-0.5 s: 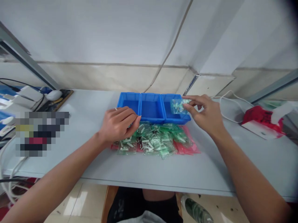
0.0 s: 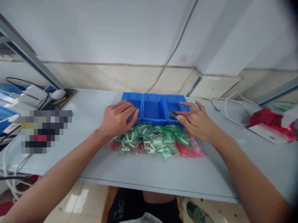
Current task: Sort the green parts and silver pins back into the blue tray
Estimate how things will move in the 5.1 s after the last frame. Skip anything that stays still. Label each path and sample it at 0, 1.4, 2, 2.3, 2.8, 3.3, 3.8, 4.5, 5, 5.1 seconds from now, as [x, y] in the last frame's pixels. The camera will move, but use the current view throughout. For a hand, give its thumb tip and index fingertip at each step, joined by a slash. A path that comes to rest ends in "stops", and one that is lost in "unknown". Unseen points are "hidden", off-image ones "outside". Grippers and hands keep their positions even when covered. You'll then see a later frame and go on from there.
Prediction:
green bag of small parts: hidden [157, 126] [162, 117] [155, 127] [166, 109] [173, 112] stops
green bag of small parts: hidden hidden hidden hidden hidden [196, 138] [194, 135] [161, 128] [155, 124] [157, 127]
left hand: [137, 112]/[136, 114] [149, 124]/[150, 126] [144, 125]/[159, 116] [145, 124]/[150, 123] [134, 108]/[144, 112] [140, 116]/[143, 119] [141, 117]/[143, 119] [149, 130]/[157, 127] [150, 120]/[150, 108] [149, 120]/[150, 109]
right hand: [177, 117]/[172, 119] [176, 120]/[172, 110] [165, 129]/[162, 117] [167, 131]/[164, 110] [182, 114]/[177, 113] [188, 105]/[184, 106] [196, 141]/[194, 128] [167, 125]/[161, 118] [165, 130]/[160, 123] [166, 132]/[161, 129]

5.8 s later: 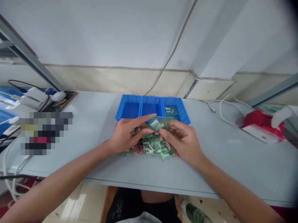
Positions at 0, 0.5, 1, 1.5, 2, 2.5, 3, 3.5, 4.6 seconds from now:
green bag of small parts: [158, 125] [169, 110] [169, 110] [169, 110] hidden hidden hidden hidden hidden
green bag of small parts: hidden hidden hidden hidden [159, 116] [154, 121] [171, 114] [171, 114] hidden
green bag of small parts: hidden hidden hidden hidden hidden hidden [152, 147] [152, 147] [164, 123]
left hand: [152, 132]/[156, 116] [142, 120]/[147, 115] [139, 117]/[144, 114] [136, 115]/[141, 113] [141, 119]/[149, 107] [147, 120]/[148, 111] [142, 115]/[145, 111] [136, 110]/[139, 109] [144, 127]/[158, 120]
right hand: [160, 131]/[160, 131] [170, 121]/[166, 119] [174, 105]/[171, 106] [158, 129]/[149, 124] [166, 121]/[164, 109] [168, 125]/[161, 119] [188, 104]/[185, 104] [160, 152]/[151, 131] [166, 125]/[167, 116]

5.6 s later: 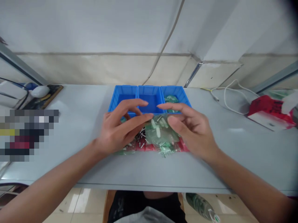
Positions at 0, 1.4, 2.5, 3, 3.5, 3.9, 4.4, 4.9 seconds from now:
green bag of small parts: [161, 129] [172, 102] [172, 102] hidden hidden hidden hidden hidden
green bag of small parts: hidden hidden [156, 134] [152, 119] [179, 92] [175, 100] stops
green bag of small parts: hidden hidden hidden hidden [166, 134] [166, 134] [162, 140] [156, 123]
left hand: [140, 120]/[153, 116] [135, 112]/[142, 107] [148, 119]/[156, 113] [142, 116]/[147, 110] [138, 105]/[142, 102] [138, 108]/[143, 106] [135, 107]/[140, 105] [139, 116]/[148, 109]
right hand: [169, 118]/[158, 108] [160, 125]/[153, 121] [167, 123]/[155, 122] [165, 125]/[162, 101] [188, 92]/[184, 83] [186, 98]/[179, 97] [161, 158]/[148, 131] [160, 137]/[157, 121]

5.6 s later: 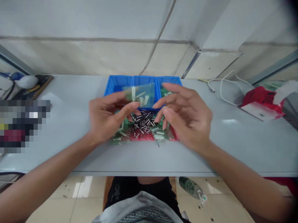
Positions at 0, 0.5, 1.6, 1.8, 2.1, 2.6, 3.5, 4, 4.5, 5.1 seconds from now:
green bag of small parts: [141, 95] [171, 84] [169, 90] [169, 90] [169, 90] [169, 90] hidden hidden hidden hidden
green bag of small parts: hidden hidden [118, 123] [122, 122] [141, 96] [148, 112] [168, 93] [168, 93] hidden hidden
green bag of small parts: hidden hidden hidden hidden hidden hidden [143, 167] [157, 111] [188, 83] [169, 87]
left hand: [138, 104]/[140, 93] [134, 95]/[137, 86] [111, 80]/[113, 80] [115, 81]/[117, 83] [122, 85]/[122, 72] [139, 115]/[150, 110] [129, 101]/[139, 100] [132, 107]/[143, 105] [132, 107]/[142, 104] [123, 98]/[132, 96]
right hand: [165, 110]/[163, 86] [177, 85]/[179, 74] [135, 157]/[123, 137] [130, 163]/[124, 135] [160, 117]/[152, 101] [155, 119]/[152, 113] [144, 183]/[134, 162] [161, 111]/[156, 96] [185, 83]/[187, 74] [158, 118]/[150, 113]

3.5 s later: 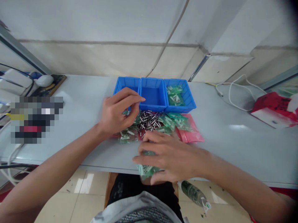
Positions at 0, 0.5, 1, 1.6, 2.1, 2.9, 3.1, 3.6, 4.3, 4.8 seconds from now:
green bag of small parts: [149, 166] [167, 112] [195, 86] [178, 90] [178, 90] [178, 90] hidden hidden hidden hidden
green bag of small parts: hidden hidden [127, 135] [127, 135] [128, 136] [151, 95] [159, 106] [160, 123] [209, 78] [176, 95]
left hand: [137, 102]/[146, 101] [140, 108]/[150, 107] [140, 108]/[149, 105] [132, 99]/[140, 97] [132, 98]/[139, 98] [143, 103]/[146, 93] [150, 113]/[157, 91] [145, 109]/[152, 107] [138, 104]/[146, 96] [139, 106]/[147, 100]
right hand: [148, 182]/[139, 161] [168, 113]/[164, 98] [192, 86]/[194, 78] [164, 120]/[157, 114] [134, 156]/[122, 149] [170, 115]/[168, 92] [169, 114]/[157, 102] [164, 118]/[161, 93] [197, 89]/[198, 99] [199, 94]/[185, 94]

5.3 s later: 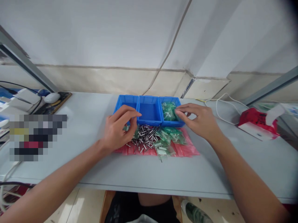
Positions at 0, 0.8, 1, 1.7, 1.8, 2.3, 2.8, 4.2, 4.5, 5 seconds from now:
green bag of small parts: [130, 131] [132, 131] [153, 116] [160, 131] [168, 118] [156, 127] [170, 112] stops
green bag of small parts: hidden hidden hidden hidden hidden hidden hidden [119, 139] [155, 119] [152, 127]
left hand: [134, 119]/[141, 116] [129, 110]/[134, 111] [135, 116]/[142, 102] [144, 124]/[147, 135] [144, 125]/[150, 120] [147, 129]/[144, 135] [143, 124]/[145, 129] [125, 102]/[127, 102] [137, 115]/[136, 96] [141, 126]/[152, 115]
right hand: [177, 113]/[175, 115] [143, 149]/[135, 137] [161, 129]/[159, 115] [162, 128]/[159, 123] [165, 125]/[164, 115] [157, 137]/[158, 134] [179, 107]/[177, 105] [134, 161]/[121, 149] [161, 130]/[158, 114] [159, 128]/[155, 119]

